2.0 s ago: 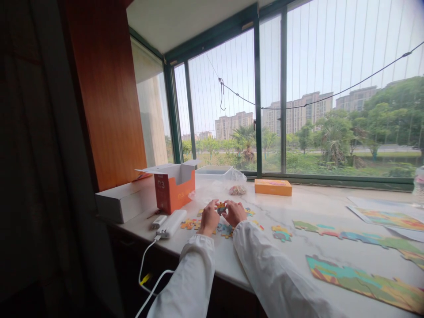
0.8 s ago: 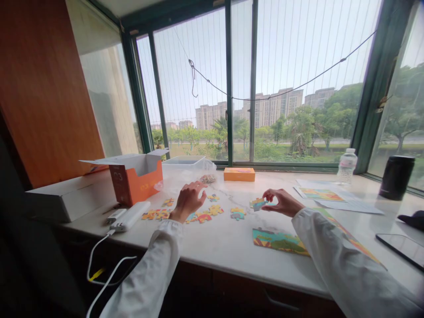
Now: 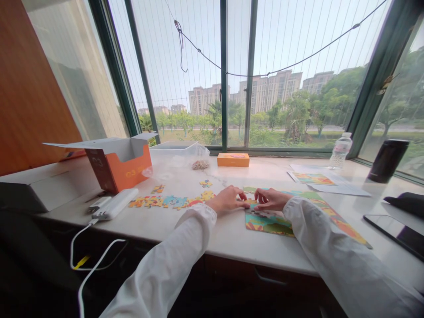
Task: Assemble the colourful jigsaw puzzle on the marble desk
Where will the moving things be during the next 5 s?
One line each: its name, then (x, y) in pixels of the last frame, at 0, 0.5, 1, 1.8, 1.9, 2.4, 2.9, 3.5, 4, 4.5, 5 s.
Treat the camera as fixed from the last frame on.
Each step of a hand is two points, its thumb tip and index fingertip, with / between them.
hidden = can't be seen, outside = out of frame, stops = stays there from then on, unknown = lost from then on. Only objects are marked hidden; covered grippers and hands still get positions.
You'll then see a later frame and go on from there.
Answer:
yellow-green edge jigsaw piece: (158, 189) (158, 189) (158, 189) (158, 189) (158, 189) (159, 192) (164, 182) (174, 183) (181, 180) (239, 186) (249, 198)
left hand: (250, 207)/(246, 202) (250, 209)/(249, 202) (250, 210)/(249, 203) (210, 176)/(209, 176) (191, 175)/(189, 174) (163, 192)/(151, 190) (167, 185)/(167, 180) (174, 181)/(177, 176) (181, 181)/(185, 174) (237, 194)/(239, 182) (244, 200)/(246, 193)
right hand: (255, 211)/(256, 202) (255, 211)/(258, 205) (253, 205)/(256, 201) (258, 195)/(259, 196) (257, 195)/(258, 196) (248, 198)/(250, 198) (199, 194)/(203, 194) (177, 190)/(185, 184) (185, 189)/(189, 182) (247, 196)/(244, 187) (256, 203)/(253, 195)

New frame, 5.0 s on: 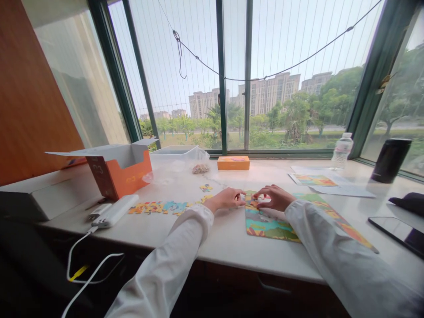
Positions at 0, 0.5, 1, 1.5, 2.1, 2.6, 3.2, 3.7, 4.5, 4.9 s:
left hand: (245, 205)/(247, 197) (247, 202)/(247, 197) (249, 203)/(247, 199) (254, 209)/(251, 192) (254, 212)/(251, 193) (253, 211)/(249, 193) (253, 211)/(249, 194) (253, 213)/(249, 195) (198, 192)/(199, 188) (152, 208)/(153, 204)
right hand: (257, 207)/(254, 199) (256, 204)/(253, 200) (255, 204)/(254, 201) (256, 200)/(253, 192) (257, 207)/(254, 195) (265, 195)/(262, 188) (274, 192)/(267, 189) (272, 195)/(263, 191) (269, 191)/(264, 189) (269, 191)/(264, 189)

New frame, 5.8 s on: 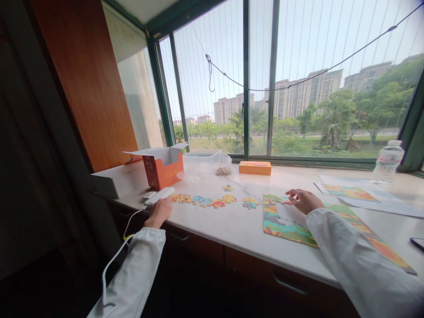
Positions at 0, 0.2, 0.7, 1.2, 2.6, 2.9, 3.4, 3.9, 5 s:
orange and yellow jigsaw piece: (175, 199) (175, 199) (175, 199) (172, 201) (175, 201) (173, 206) (183, 204) (249, 200) (282, 204)
left hand: (167, 204)/(172, 198) (166, 203)/(172, 197) (161, 204)/(166, 197) (169, 203)/(176, 198) (177, 208)/(177, 194) (174, 215)/(176, 196) (186, 214)/(184, 192) (252, 210)/(250, 190) (267, 199)/(279, 202)
right hand: (291, 198)/(286, 196) (292, 199)/(287, 197) (291, 198)/(288, 196) (211, 201)/(209, 203) (177, 209)/(180, 198) (177, 213)/(179, 202) (190, 213)/(189, 199) (259, 208)/(255, 197) (290, 211)/(285, 206)

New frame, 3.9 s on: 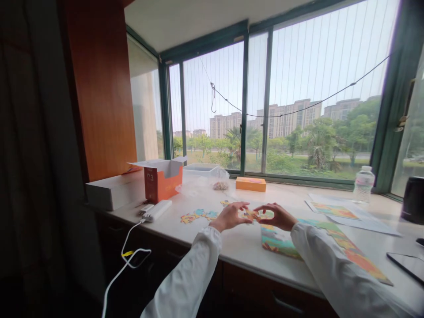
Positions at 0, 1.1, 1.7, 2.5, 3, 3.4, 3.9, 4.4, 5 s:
orange and yellow jigsaw piece: (250, 215) (278, 221) stops
left hand: (252, 224)/(250, 205) (265, 215)/(276, 218) (263, 215)/(275, 219) (267, 217)/(275, 219) (268, 215)/(275, 214) (266, 217)/(276, 219) (264, 217)/(273, 220) (249, 211)/(259, 211) (189, 215)/(182, 208)
right hand: (258, 223)/(255, 212) (286, 227)/(281, 222) (285, 226)/(282, 223) (286, 221)/(284, 214) (308, 213)/(307, 209) (330, 223)/(330, 223) (327, 223)/(326, 221) (309, 213)/(303, 212) (307, 215)/(301, 215)

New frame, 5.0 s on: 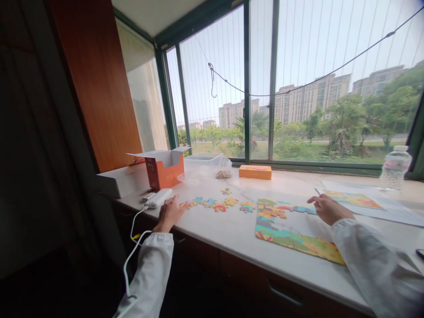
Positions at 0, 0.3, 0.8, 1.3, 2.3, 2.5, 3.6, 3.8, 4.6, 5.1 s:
yellow and red patterned jigsaw piece: (185, 206) (185, 206) (186, 204) (227, 219) (294, 207) (294, 205) (303, 190) (303, 191) (298, 196) (286, 195)
left hand: (185, 203)/(180, 196) (184, 209)/(180, 199) (185, 209)/(181, 197) (223, 228)/(222, 207) (292, 214)/(291, 197) (293, 213)/(291, 195) (286, 201)/(288, 186) (282, 199)/(286, 187) (288, 204)/(288, 189) (251, 190)/(253, 188)
right hand: (314, 204)/(307, 204) (314, 204)/(307, 204) (292, 203)/(289, 203) (229, 236)/(231, 216) (301, 216)/(300, 206) (302, 214)/(300, 204) (308, 198)/(310, 186) (309, 198)/(310, 187) (306, 204)/(305, 190) (291, 202)/(292, 192)

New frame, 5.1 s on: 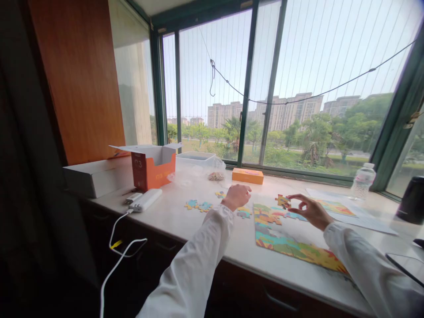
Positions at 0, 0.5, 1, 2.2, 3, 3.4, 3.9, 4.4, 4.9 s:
yellow and red patterned jigsaw piece: (283, 201) (221, 200) (200, 225) (201, 222) stops
light blue jigsaw piece: (192, 204) (192, 204) (192, 204) (190, 204) (188, 200) (195, 196) (274, 204) (302, 217) (299, 216)
left hand: (249, 195)/(251, 193) (192, 204)/(189, 197) (189, 209)/(189, 198) (188, 207)/(190, 199) (188, 202)/(187, 193) (198, 201)/(192, 186) (280, 216)/(275, 191) (310, 229)/(303, 209) (306, 227)/(301, 212)
right hand: (288, 209)/(288, 199) (226, 207)/(226, 200) (205, 233)/(206, 228) (205, 214)/(206, 206) (199, 207)/(202, 204) (213, 204)/(214, 201) (279, 202)/(277, 203) (304, 216)/(303, 215) (304, 218)/(303, 217)

